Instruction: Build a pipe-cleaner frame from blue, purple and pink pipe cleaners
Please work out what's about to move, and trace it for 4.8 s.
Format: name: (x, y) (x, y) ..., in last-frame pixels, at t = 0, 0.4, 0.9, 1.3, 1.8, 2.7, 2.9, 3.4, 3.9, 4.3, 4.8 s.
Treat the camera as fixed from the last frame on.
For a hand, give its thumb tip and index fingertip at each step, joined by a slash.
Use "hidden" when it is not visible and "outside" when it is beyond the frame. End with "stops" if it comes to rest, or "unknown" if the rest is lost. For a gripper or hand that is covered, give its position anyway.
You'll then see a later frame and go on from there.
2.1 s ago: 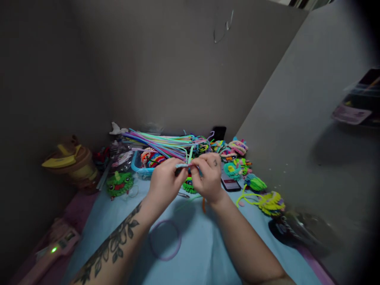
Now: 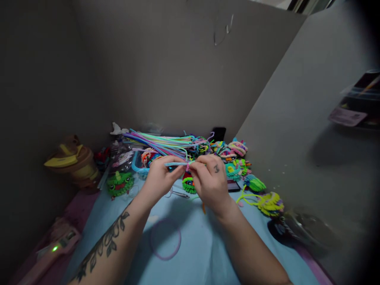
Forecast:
blue and green pipe-cleaner star frame: (188, 165) (187, 163) (186, 162) (194, 180) (193, 167) (188, 163) (189, 161) (187, 164) stops
left hand: (185, 166)/(187, 167) (186, 164)/(187, 166) (187, 163)/(187, 168) (198, 182)/(196, 187) (194, 170)/(192, 171) (187, 165)/(187, 166) (189, 167)/(189, 165) (191, 166)/(190, 167) (191, 169)/(191, 171) (191, 165)/(189, 168) (189, 164)/(187, 166)
right hand: (193, 168)/(188, 166) (193, 168)/(187, 164) (210, 157)/(205, 153) (205, 161)/(204, 163) (210, 150)/(200, 151) (193, 162)/(192, 162) (195, 162)/(192, 164) (192, 163)/(188, 166) (192, 163)/(191, 166) (195, 161)/(191, 161) (200, 158)/(200, 163)

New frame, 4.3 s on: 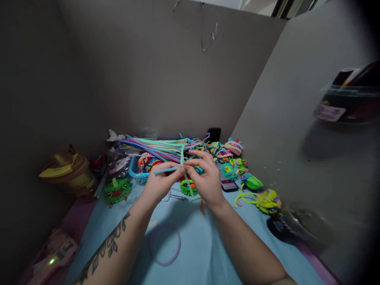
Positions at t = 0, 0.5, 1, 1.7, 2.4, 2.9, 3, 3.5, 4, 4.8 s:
left hand: (186, 169)/(184, 172) (184, 168)/(182, 170) (178, 165)/(178, 167) (182, 167)/(179, 166) (185, 171)/(180, 176) (184, 167)/(180, 172) (184, 166)/(180, 171) (184, 168)/(182, 173) (184, 170)/(180, 175) (184, 172)/(188, 174)
right hand: (189, 165)/(186, 164) (194, 161)/(195, 166) (194, 162)/(192, 163) (190, 167)/(189, 167) (187, 172)/(186, 174) (190, 165)/(189, 167) (189, 166)/(188, 169) (188, 168)/(188, 172) stops

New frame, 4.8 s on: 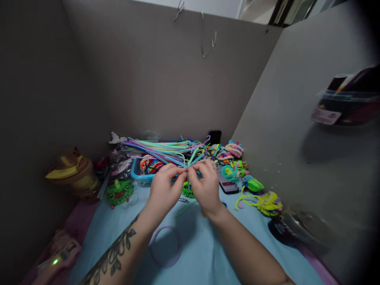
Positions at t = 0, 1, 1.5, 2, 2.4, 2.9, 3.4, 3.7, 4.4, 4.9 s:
blue and green pipe-cleaner star frame: (188, 168) (185, 167) (184, 168) (177, 177) (179, 176) (177, 176) (183, 169) (177, 169) (176, 174) (179, 172)
left hand: (185, 173)/(189, 175) (184, 173)/(184, 178) (186, 174)/(184, 179) (173, 166)/(171, 162) (174, 166)/(172, 169) (172, 166)/(169, 169) (183, 171)/(181, 173) (180, 168)/(176, 177) (180, 174)/(174, 182) (182, 172)/(178, 179)
right hand: (191, 168)/(189, 174) (186, 168)/(186, 173) (186, 169)/(186, 175) (178, 184)/(179, 189) (181, 176)/(184, 183) (178, 178)/(182, 185) (185, 171)/(186, 170) (186, 171)/(188, 169) (194, 163)/(192, 159) (196, 160)/(196, 166)

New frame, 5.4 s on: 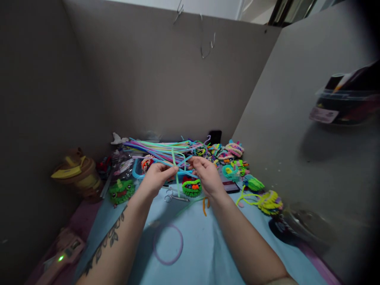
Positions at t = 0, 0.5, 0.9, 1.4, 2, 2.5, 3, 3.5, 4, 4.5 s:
blue and green pipe-cleaner star frame: (176, 168) (182, 168) (186, 169) (191, 166) (192, 163) (187, 176) (176, 191) (162, 193) (172, 200) (172, 197)
left hand: (179, 168)/(174, 177) (181, 171)/(180, 172) (182, 172)/(179, 177) (178, 173)/(173, 178) (173, 168)/(171, 166) (183, 184)/(183, 185) (178, 190)/(176, 193) (164, 191)/(162, 201) (174, 199)/(168, 209) (176, 197)/(169, 210)
right hand: (191, 161)/(188, 163) (184, 168)/(186, 171) (185, 168)/(187, 171) (192, 162)/(195, 167) (195, 161)/(196, 167) (192, 177)/(191, 176) (179, 192)/(177, 189) (169, 194)/(168, 191) (172, 186)/(168, 187) (171, 192)/(168, 193)

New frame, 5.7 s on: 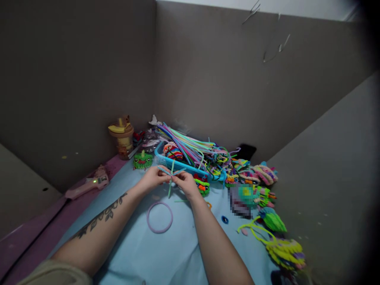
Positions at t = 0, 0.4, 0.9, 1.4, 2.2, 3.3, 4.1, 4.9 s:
blue and green pipe-cleaner star frame: (172, 176) (188, 170) (196, 172) (196, 196) (187, 200) (189, 211) (188, 198) (200, 198)
purple pipe-cleaner ring: (160, 218) (160, 218) (165, 200) (175, 175) hidden hidden (180, 207) (190, 203)
left hand: (174, 178)/(171, 175) (165, 201)/(164, 197) (171, 187)/(171, 187) (177, 178)/(180, 176) (189, 203)/(182, 209) (192, 214)/(187, 218) (190, 199)/(186, 205) (190, 204)/(190, 195)
right hand: (171, 177)/(173, 178) (187, 169)/(188, 173) (197, 172)/(197, 176) (197, 196)/(196, 198) (191, 202)/(191, 199) (188, 207)/(192, 208) (197, 198)/(193, 196) (202, 195)/(202, 203)

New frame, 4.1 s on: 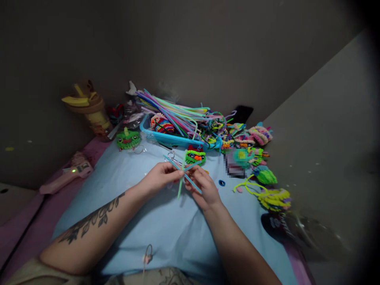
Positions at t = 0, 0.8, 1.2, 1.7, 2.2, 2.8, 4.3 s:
blue and green pipe-cleaner star frame: (183, 173) (195, 170) (200, 167) (196, 166) (184, 170) (186, 174) (188, 175)
purple pipe-cleaner ring: (176, 184) (186, 177) (189, 178) hidden hidden hidden hidden
left hand: (185, 174)/(181, 179) (186, 179)/(185, 169) (181, 171)/(182, 165) (183, 170)/(181, 158) (187, 171)/(181, 175) (190, 174)/(185, 177) (189, 176)/(188, 170)
right hand: (192, 172)/(188, 170) (198, 167)/(198, 175) (204, 163)/(203, 170) (198, 166)/(197, 169) (185, 174)/(187, 172) (189, 173)/(192, 173) (191, 173)/(195, 175)

